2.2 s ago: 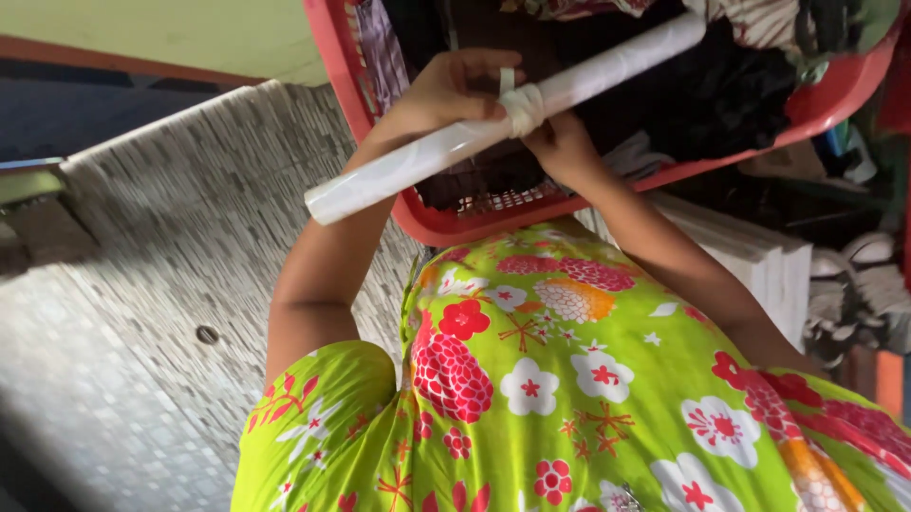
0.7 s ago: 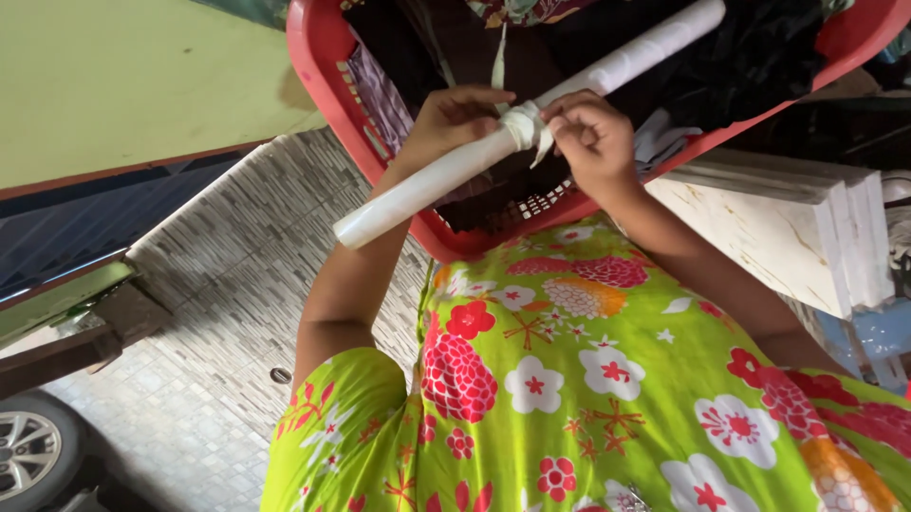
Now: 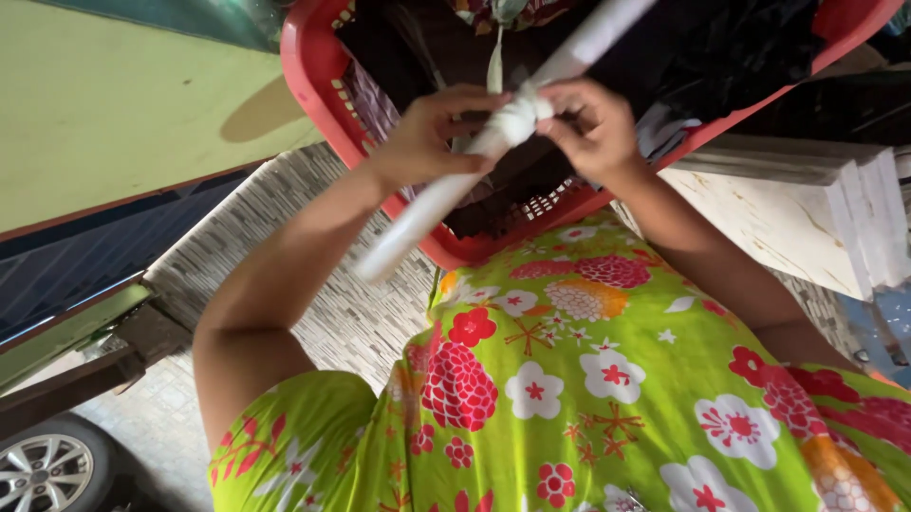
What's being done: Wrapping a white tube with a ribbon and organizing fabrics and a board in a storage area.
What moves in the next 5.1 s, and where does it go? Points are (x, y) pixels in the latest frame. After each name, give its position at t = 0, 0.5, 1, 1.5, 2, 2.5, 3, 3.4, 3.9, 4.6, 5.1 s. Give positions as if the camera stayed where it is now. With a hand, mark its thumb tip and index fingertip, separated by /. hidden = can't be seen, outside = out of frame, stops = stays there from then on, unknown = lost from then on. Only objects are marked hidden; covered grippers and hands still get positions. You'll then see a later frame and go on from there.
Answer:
white rolled tube: (521, 118) (538, 89) (549, 90) (542, 89) (532, 105) (548, 111) (551, 106) (537, 106) (546, 95) (549, 84) (546, 83)
cream ribbon: (522, 114) (544, 86) (557, 90) (563, 90) (540, 104) (557, 95) (555, 94) (540, 100) (549, 90) (555, 81) (556, 70)
left hand: (490, 163)/(508, 99) (533, 95)/(533, 68) (549, 100)/(548, 87) (548, 99)/(547, 87) (542, 92)/(540, 41) (563, 65)/(554, 66) (545, 62)/(543, 56) (519, 61)/(513, 54) (527, 50)/(520, 40) (555, 77)/(553, 58) (556, 80)/(564, 51)
right hand: (540, 125)/(541, 91) (553, 99)/(559, 80) (568, 84)/(567, 80) (560, 102)/(555, 85) (567, 94)/(560, 91) (567, 89)/(574, 93) (561, 96)/(577, 101) (565, 120)/(584, 128) (572, 117)/(593, 126) (566, 70)/(578, 60) (560, 77)/(559, 67)

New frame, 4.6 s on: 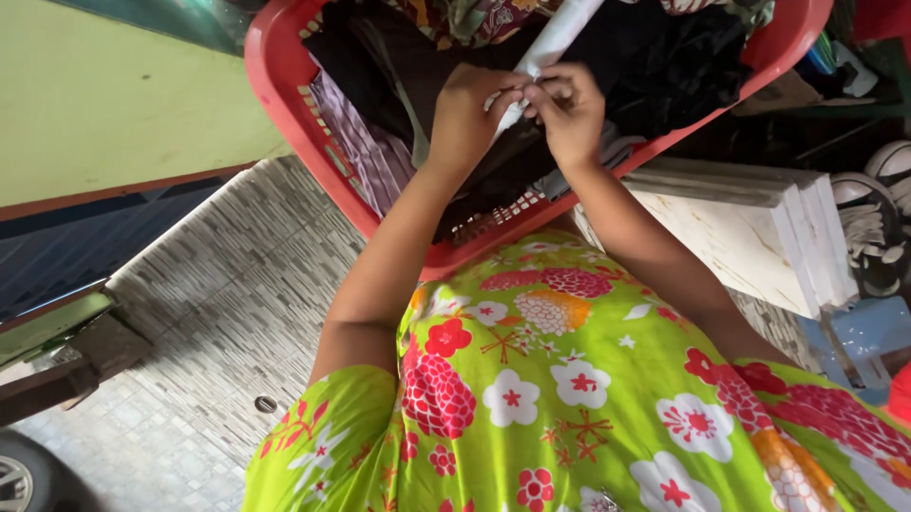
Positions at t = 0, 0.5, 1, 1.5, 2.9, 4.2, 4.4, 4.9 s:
left hand: (519, 92)/(517, 74) (521, 95)/(527, 68) (511, 92)/(516, 42) (524, 92)/(521, 89) (514, 77)/(516, 79) (530, 80)/(530, 83) stops
right hand: (532, 88)/(543, 79) (527, 95)/(526, 86) (528, 101)/(527, 94) (524, 101)/(534, 103) (539, 101)/(546, 87) (540, 80)/(556, 77) (537, 80)/(552, 79) (535, 96)/(551, 97)

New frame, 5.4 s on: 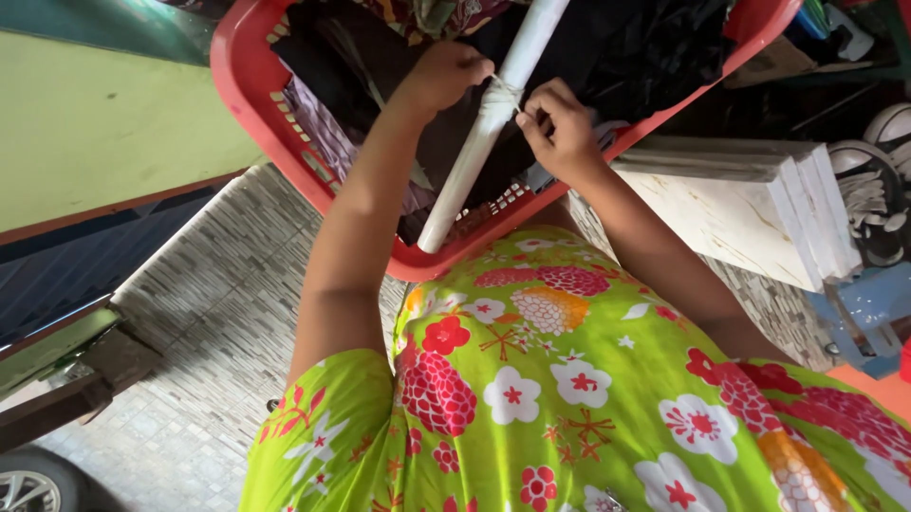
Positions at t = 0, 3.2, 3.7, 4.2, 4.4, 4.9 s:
white rolled tube: (500, 100) outside (368, 24) (368, 24) (368, 24) hidden
cream ribbon: (501, 97) outside hidden hidden hidden hidden
maroon batik cloth: hidden hidden hidden hidden (508, 339) (158, 436)
left hand: (491, 68)/(486, 76) (442, 22)/outside (492, 102)/(473, 53) (657, 365)/(703, 300) (500, 366)/(518, 349) (234, 332)/(262, 347)

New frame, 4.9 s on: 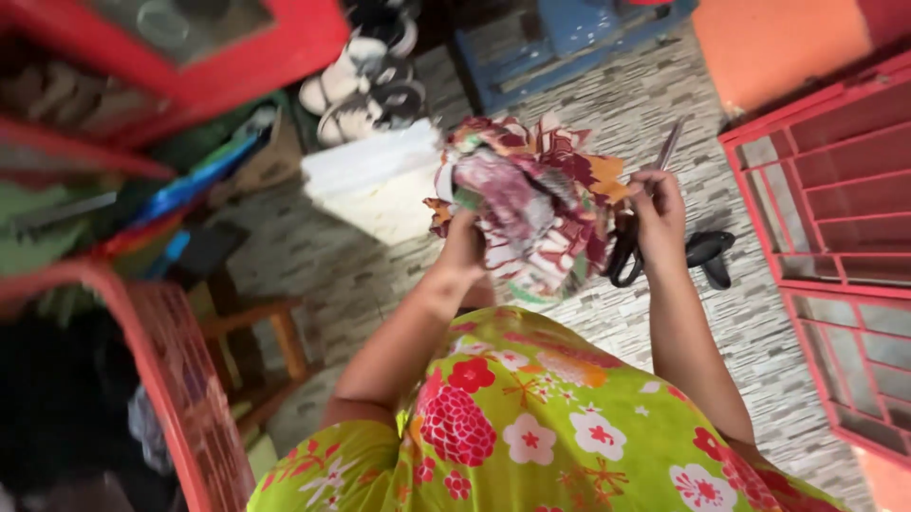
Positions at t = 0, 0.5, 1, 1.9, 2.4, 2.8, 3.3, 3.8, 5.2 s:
maroon batik cloth: (530, 206) (615, 24) outside outside outside outside outside outside outside
black-handled scissors: (641, 213) hidden hidden outside outside outside hidden hidden hidden
left hand: (488, 195)/(513, 188) outside outside outside outside outside outside outside outside
right hand: (633, 187)/(637, 181) outside outside outside outside outside outside outside outside

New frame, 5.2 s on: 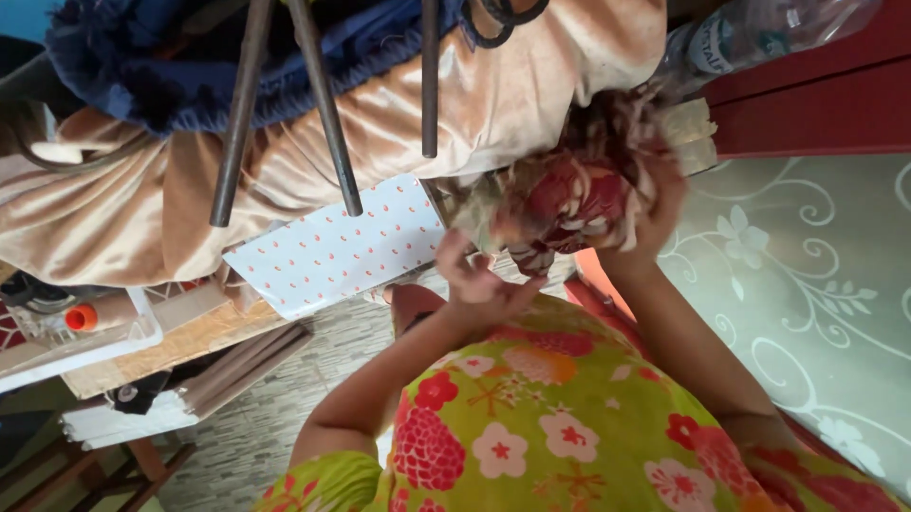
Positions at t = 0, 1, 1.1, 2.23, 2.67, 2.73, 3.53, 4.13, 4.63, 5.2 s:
maroon batik cloth: (569, 192) (579, 185) (569, 183) (578, 238) (477, 292) (477, 292) hidden hidden hidden hidden
white marble-patterned board: (192, 405) (192, 405) (192, 405) (192, 405) (192, 405) (192, 405) (192, 405) (192, 405) outside outside
left hand: (539, 261)/(472, 238) (571, 326)/(548, 305) (571, 312)/(533, 263) (545, 433)/(495, 397) outside outside outside outside outside outside
right hand: (589, 197)/(632, 162) (587, 254)/(621, 217) (576, 266)/(608, 214) (670, 414)/(693, 392) outside outside outside outside outside outside

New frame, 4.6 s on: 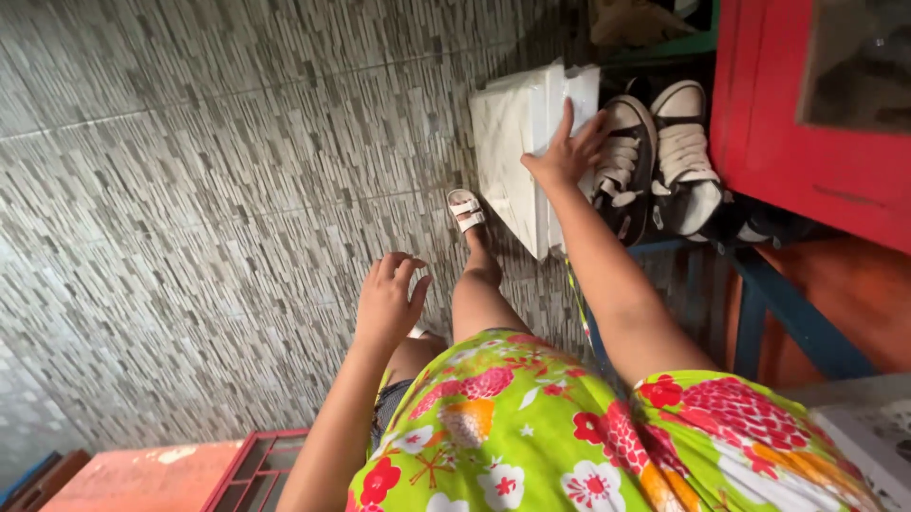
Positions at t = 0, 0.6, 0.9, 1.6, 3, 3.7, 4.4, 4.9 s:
maroon batik cloth: hidden hidden hidden hidden outside (313, 451) (132, 407) (284, 351)
white marble-patterned board: (515, 164) (487, 181) (471, 184) (392, 255) outside (210, 425) outside (12, 318)
left hand: (425, 278)/(419, 264) (421, 273)/(414, 258) (431, 266)/(423, 256) (346, 295)/(351, 281) outside/(548, 499) (207, 414)/(237, 400) outside outside
right hand: (522, 155)/(570, 96) (480, 181)/(496, 133) (465, 203)/(465, 167) (400, 358)/(417, 337) outside (242, 426)/(287, 445) (73, 371)/(94, 402) (276, 334)/(289, 335)

